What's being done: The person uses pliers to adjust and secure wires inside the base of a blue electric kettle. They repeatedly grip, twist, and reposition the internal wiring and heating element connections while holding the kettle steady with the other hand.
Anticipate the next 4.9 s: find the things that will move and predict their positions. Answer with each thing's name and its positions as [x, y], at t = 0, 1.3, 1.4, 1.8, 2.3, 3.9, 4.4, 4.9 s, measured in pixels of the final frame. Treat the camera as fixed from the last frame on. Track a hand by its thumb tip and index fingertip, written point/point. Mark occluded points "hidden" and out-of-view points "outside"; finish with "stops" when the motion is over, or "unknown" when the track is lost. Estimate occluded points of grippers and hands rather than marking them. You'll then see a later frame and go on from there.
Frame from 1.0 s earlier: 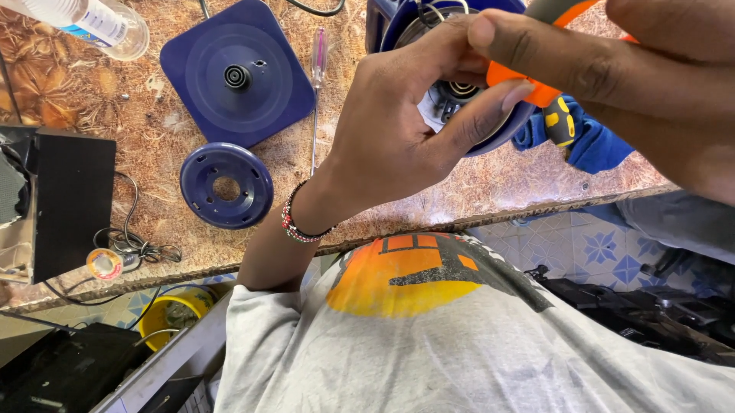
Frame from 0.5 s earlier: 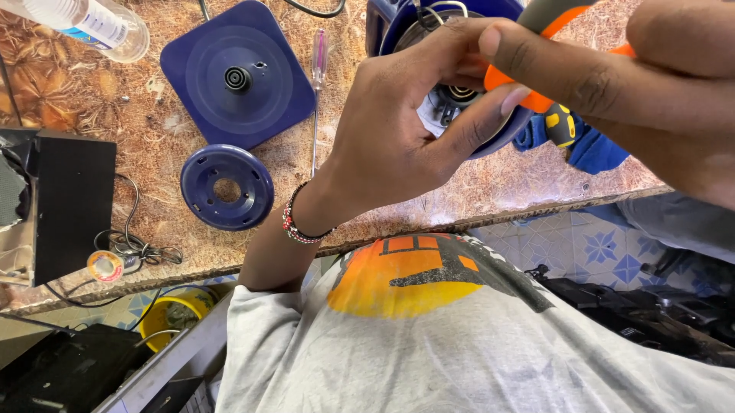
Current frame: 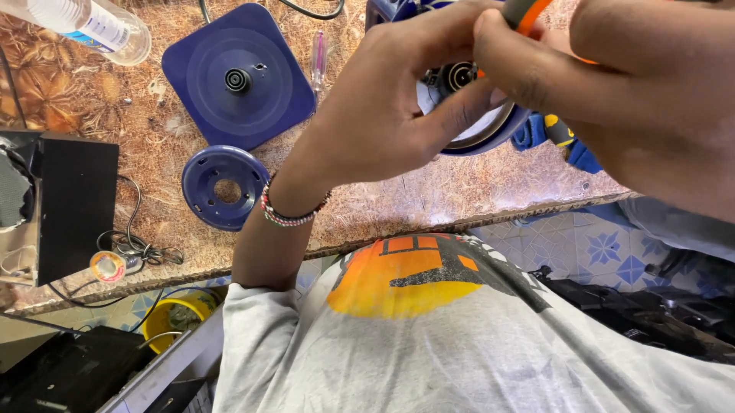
orange and grey pliers: [514, 46] [537, 51] [536, 50] [526, 55] [523, 60] [506, 52] [570, 13] [556, 70]
blue electric kettle: [459, 76] [450, 57] [449, 58] [450, 64] [450, 64] [452, 55] [448, 45] [466, 55]
left hand: [511, 84]/[534, 23] [551, 79]/[577, 44] [547, 77]/[573, 43] [532, 84]/[555, 53] [523, 83]/[568, 28] [553, 103]/[561, 64] [529, 71]/[545, 53] [527, 103]/outside
right hand: [615, 26]/[569, 8] [597, 69]/[610, 26] [622, 69]/[607, 34] [660, 43]/[598, 46] [645, 76]/[576, 64] unknown

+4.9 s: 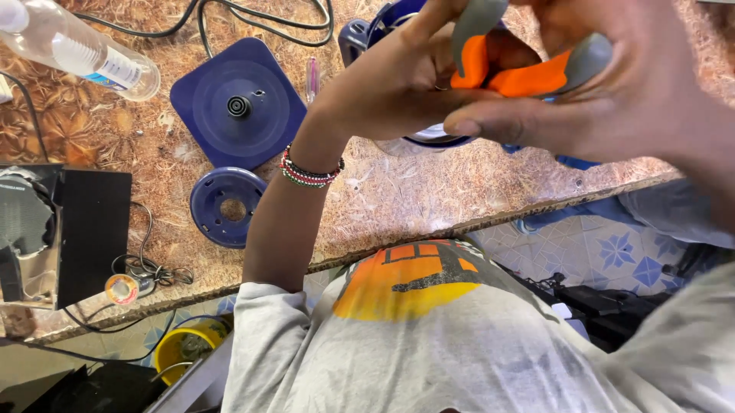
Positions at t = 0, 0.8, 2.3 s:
left hand: [491, 106]/[504, 11] [497, 145]/[463, 57] [476, 144]/[463, 73]
right hand: [449, 127]/[444, 44] outside [549, 81]/[502, 48]

